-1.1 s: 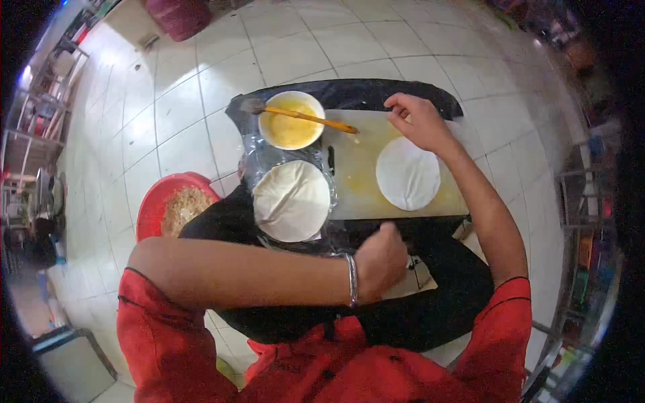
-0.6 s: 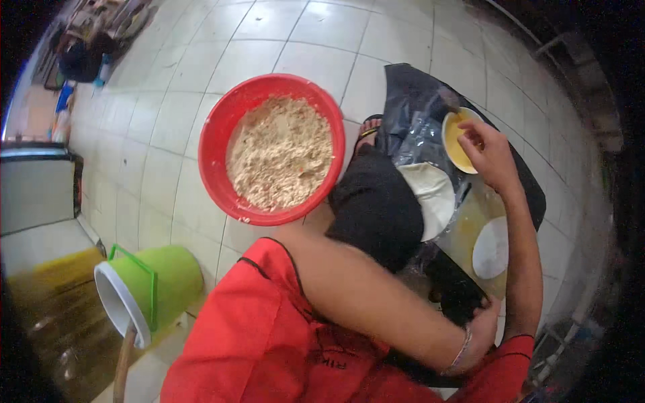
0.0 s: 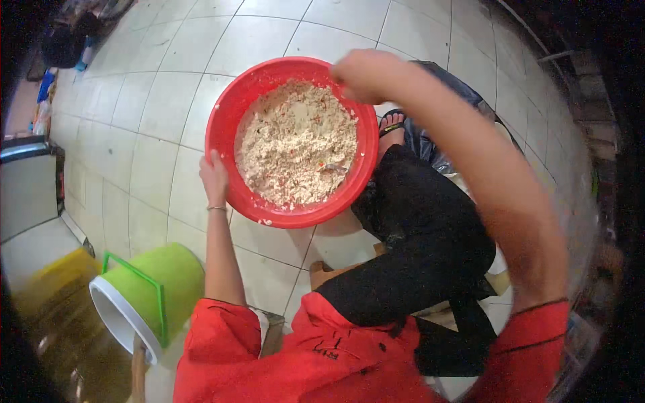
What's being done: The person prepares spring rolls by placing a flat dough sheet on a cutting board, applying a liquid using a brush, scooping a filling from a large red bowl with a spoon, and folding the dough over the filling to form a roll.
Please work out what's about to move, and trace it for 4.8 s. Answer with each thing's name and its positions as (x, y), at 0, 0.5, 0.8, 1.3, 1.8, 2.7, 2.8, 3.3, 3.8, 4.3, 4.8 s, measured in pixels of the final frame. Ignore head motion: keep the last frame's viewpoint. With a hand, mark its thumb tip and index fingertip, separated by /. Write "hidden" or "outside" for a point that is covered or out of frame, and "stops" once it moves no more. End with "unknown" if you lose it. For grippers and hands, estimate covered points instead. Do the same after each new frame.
large red bowl of filling: (292, 142) (299, 144) (299, 144) (299, 144) (297, 145) (297, 144) (297, 143) (286, 137) (263, 122) (269, 127) (286, 133)
metal spoon: (334, 168) (328, 166) (329, 164) (294, 160) (286, 188) (297, 175) (297, 165) (399, 129) (529, 257) (511, 250) (530, 237)
left hand: (214, 148)/(204, 156) (217, 151)/(218, 160) (219, 150)/(219, 160) (220, 150)/(219, 160) (220, 150)/(217, 159) (215, 147)/(217, 159) (216, 147)/(217, 159) (218, 151)/(211, 147) (200, 138)/(196, 141) (203, 137)/(199, 146) (219, 145)/(209, 141)
right hand: (351, 90)/(345, 85) (353, 170)/(357, 161) (351, 171)/(356, 168) (313, 166)/(317, 168) (307, 192)/(310, 192) (308, 175)/(318, 184) (312, 167)/(320, 178) (400, 129)/(398, 146) (526, 263)/(517, 270) (507, 266)/(509, 269) (533, 253)/(530, 250)

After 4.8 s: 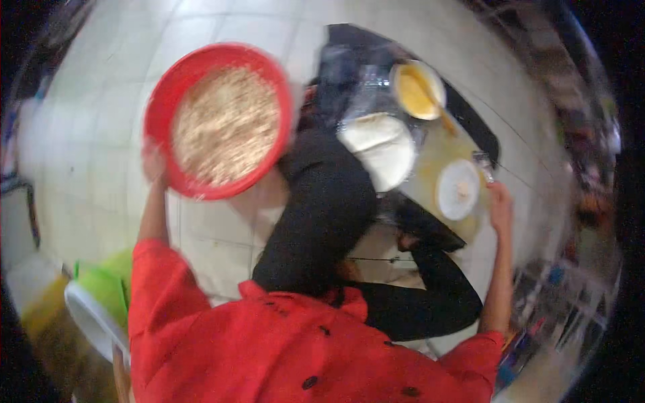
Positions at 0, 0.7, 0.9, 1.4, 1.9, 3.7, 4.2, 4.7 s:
large red bowl of filling: (219, 120) (222, 122) (220, 124) (220, 123) (221, 123) (262, 90) stops
metal spoon: (487, 171) (195, 141) (207, 162) (213, 165) (211, 153) (468, 199) stops
left hand: (158, 142)/(150, 141) (154, 136)/(158, 153) (154, 137)/(159, 153) (154, 136)/(159, 153) (153, 137)/(159, 153) (167, 55)/(175, 52) outside (407, 99)/(403, 86)
right hand: (494, 188)/(492, 187) (211, 131)/(214, 130) (221, 155)/(225, 155) (223, 163)/(230, 161) (218, 149)/(226, 153) (469, 213)/(469, 218) stops

